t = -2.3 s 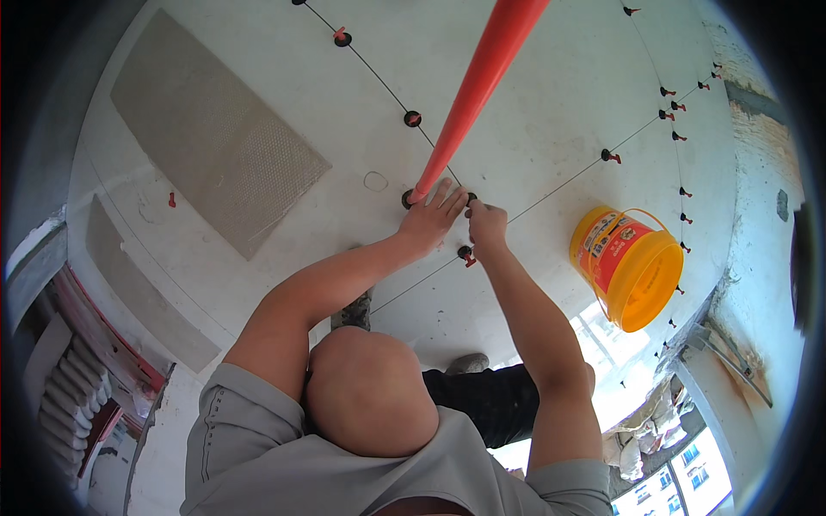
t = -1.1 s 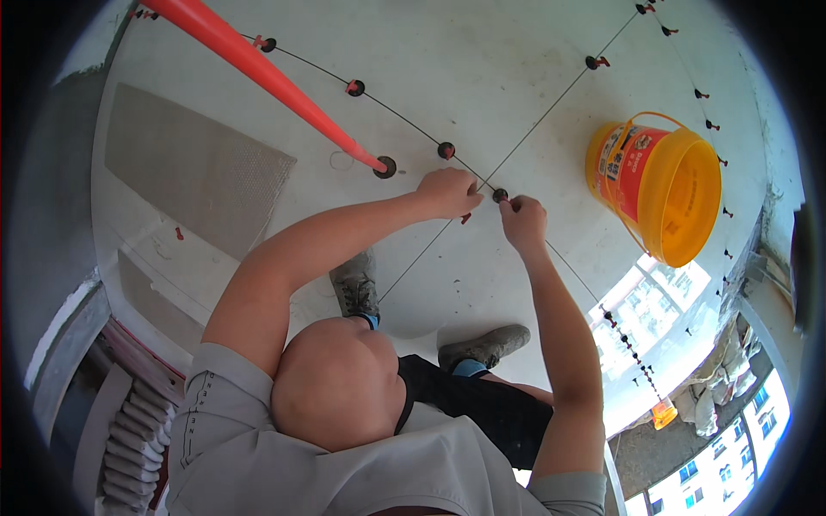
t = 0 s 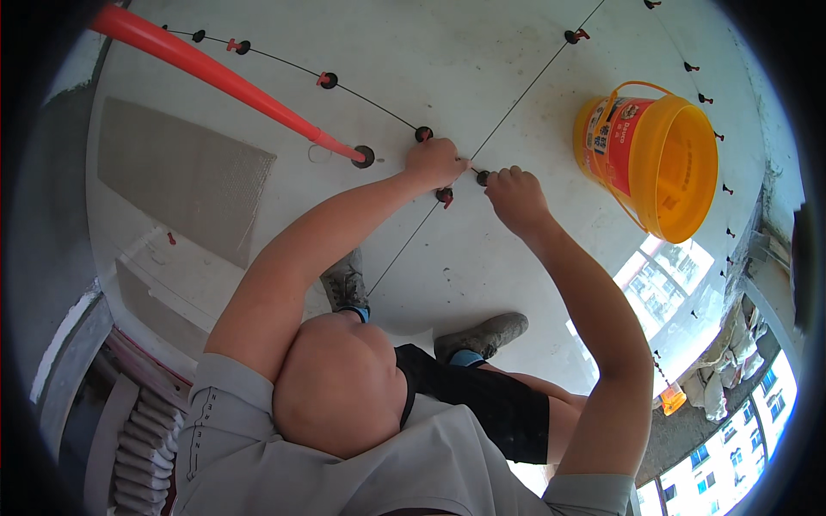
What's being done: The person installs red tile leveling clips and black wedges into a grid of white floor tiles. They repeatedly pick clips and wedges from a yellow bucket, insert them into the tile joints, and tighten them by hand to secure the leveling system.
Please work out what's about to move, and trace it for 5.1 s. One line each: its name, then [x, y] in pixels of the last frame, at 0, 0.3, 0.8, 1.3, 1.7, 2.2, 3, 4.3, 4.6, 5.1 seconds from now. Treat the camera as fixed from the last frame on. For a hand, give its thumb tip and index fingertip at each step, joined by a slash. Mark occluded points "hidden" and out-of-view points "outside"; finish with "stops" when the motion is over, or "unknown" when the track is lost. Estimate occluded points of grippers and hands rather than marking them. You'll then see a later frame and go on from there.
black and red tile leveler: [484, 178] [485, 179] [485, 179] [484, 177] [526, 182] [692, 326] hidden hidden hidden hidden
black and red tile leveler: [444, 196] [444, 196] [444, 196] [444, 196] [444, 196] [444, 196] [447, 196] [447, 195] [440, 231] [673, 172]
left hand: [468, 166]/[448, 177] [469, 167]/[448, 181] [470, 166]/[449, 178] [471, 167]/[453, 178] [471, 177]/[447, 179] [476, 172]/[446, 170] [432, 209]/[411, 214] [439, 209]/[417, 217] [438, 209]/[419, 214] [456, 202]/[432, 203]
right hand: [491, 191]/[503, 192] [489, 182]/[492, 196] [501, 192]/[507, 193] [491, 178]/[489, 194] [532, 196]/[530, 215] [605, 326]/[601, 328] [460, 218]/[465, 210] [454, 206]/[463, 210] [472, 237]/[477, 239] [668, 176]/[682, 172]

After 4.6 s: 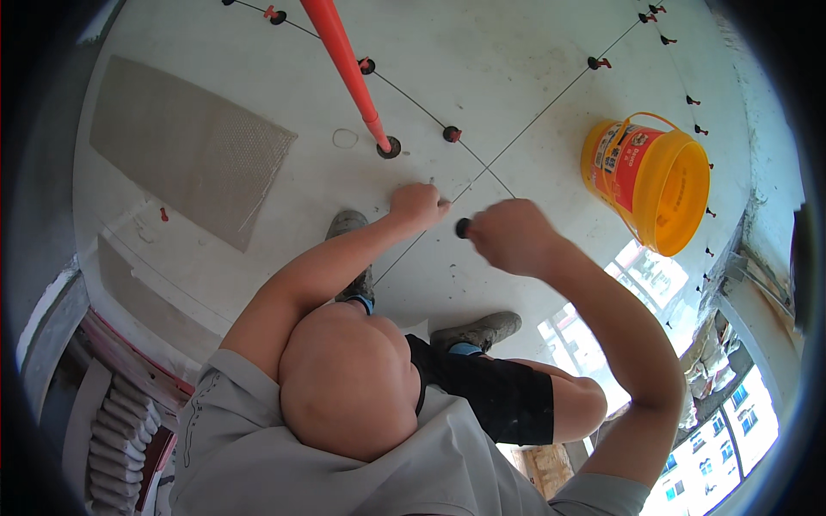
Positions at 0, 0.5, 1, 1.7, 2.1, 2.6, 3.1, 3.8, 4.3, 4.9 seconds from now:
black and red tile leveler: [463, 228] [673, 197] hidden hidden hidden hidden hidden hidden hidden hidden
black and red tile leveler: [452, 134] [452, 134] [450, 136] [447, 134] [451, 134] [460, 137] [455, 135] [458, 139] [594, 181] [579, 284]
left hand: [448, 207]/[428, 210] [469, 202]/[445, 201] [453, 165]/[443, 182] [446, 161]/[435, 152] [437, 174]/[439, 123] [449, 205]/[451, 160] [434, 227]/[454, 204] [431, 243]/[453, 221] [431, 191]/[446, 143] [408, 184]/[438, 133]
right hand: [492, 236]/[497, 239] [668, 200]/[679, 198] [457, 148]/[466, 141] [456, 140]/[464, 146] [460, 138]/[470, 142] [467, 137]/[473, 151] [471, 142]/[474, 142] [472, 137]/[469, 157] [610, 183]/[602, 209] [596, 289]/[587, 299]

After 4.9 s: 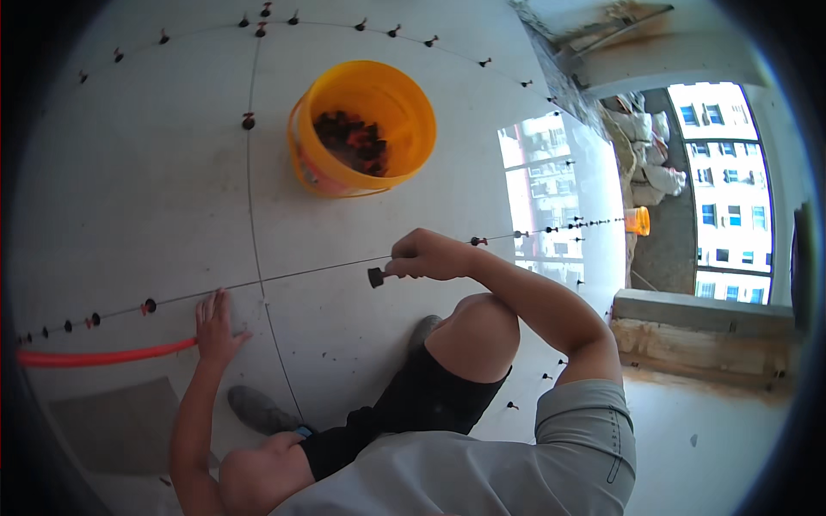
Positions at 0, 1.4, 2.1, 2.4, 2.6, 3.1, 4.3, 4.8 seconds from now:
black and red tile leveler: [148, 307] [159, 297] [166, 291] [166, 289] [165, 292] [170, 287] hidden hidden
black and red tile leveler: [93, 320] [93, 320] [93, 320] [93, 320] [93, 320] [93, 320] [116, 298] [106, 292]
left hand: [247, 335]/[223, 290] [169, 312]/[148, 293] [151, 311]/[132, 299] [141, 308]/[121, 304] [142, 310]/[122, 305] [126, 390]/[116, 400] [134, 388]/[124, 395] [134, 387]/[124, 395]
right hand: [394, 263]/[407, 271] [163, 287]/[167, 280] [166, 282]/[170, 288] [165, 284]/[172, 286] [162, 283]/[165, 288] [165, 294]/[174, 283] [107, 306]/[111, 291] [90, 296]/[99, 299]

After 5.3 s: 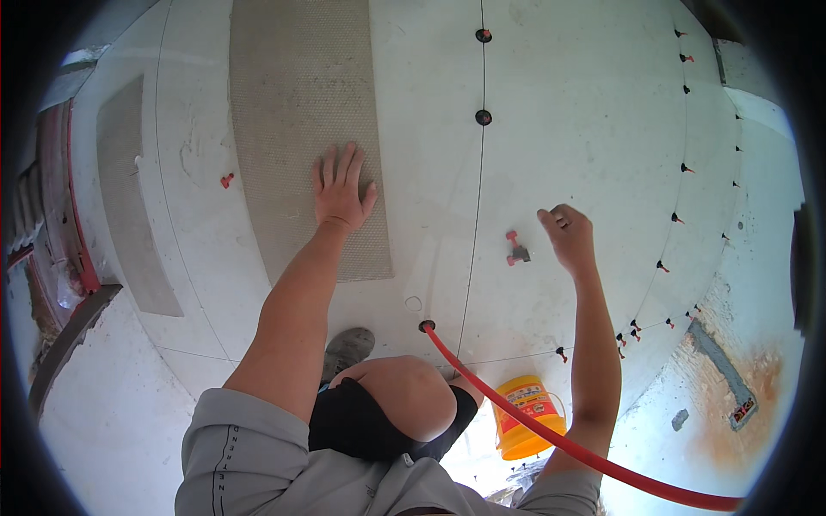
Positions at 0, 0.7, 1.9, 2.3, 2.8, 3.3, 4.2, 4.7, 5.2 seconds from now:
yellow plastic bucket with red label: [529, 417] [529, 417] [543, 420] [603, 427] [619, 197] stops
left hand: [370, 184]/[357, 152] [367, 183]/[354, 151] [300, 315]/[290, 298] [412, 101]/[389, 105] [479, 56]/[466, 41] [468, 57]/[487, 45] [382, 33]/[385, 33] [384, 24]/[382, 34] [441, 32]/[453, 31]
right hand: [541, 216]/[551, 230] [507, 301]/[538, 288] [519, 435]/[519, 424] [571, 451]/[569, 441] [609, 364]/[599, 356] [471, 309]/[476, 318] [456, 136]/[454, 139] [458, 148]/[455, 150] [461, 139]/[449, 144]

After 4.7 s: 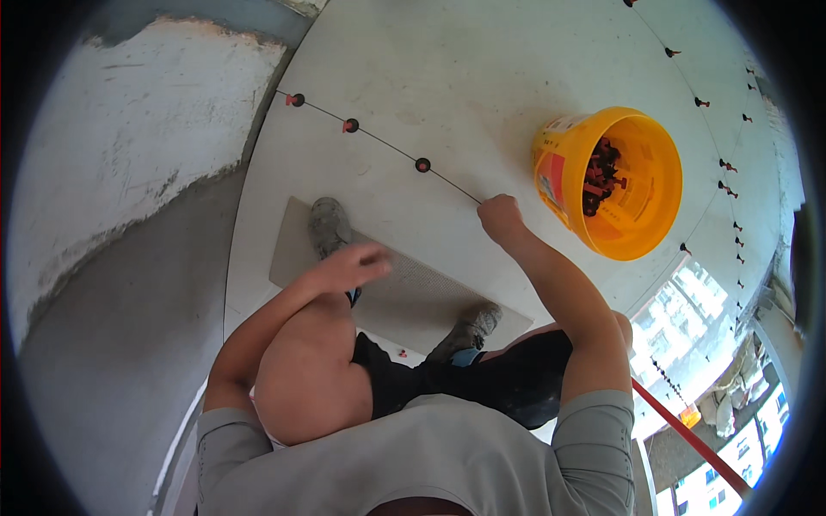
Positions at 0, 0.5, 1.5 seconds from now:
left hand: [384, 275]/[384, 259] [397, 201]/[398, 183] [397, 158]/[431, 105]

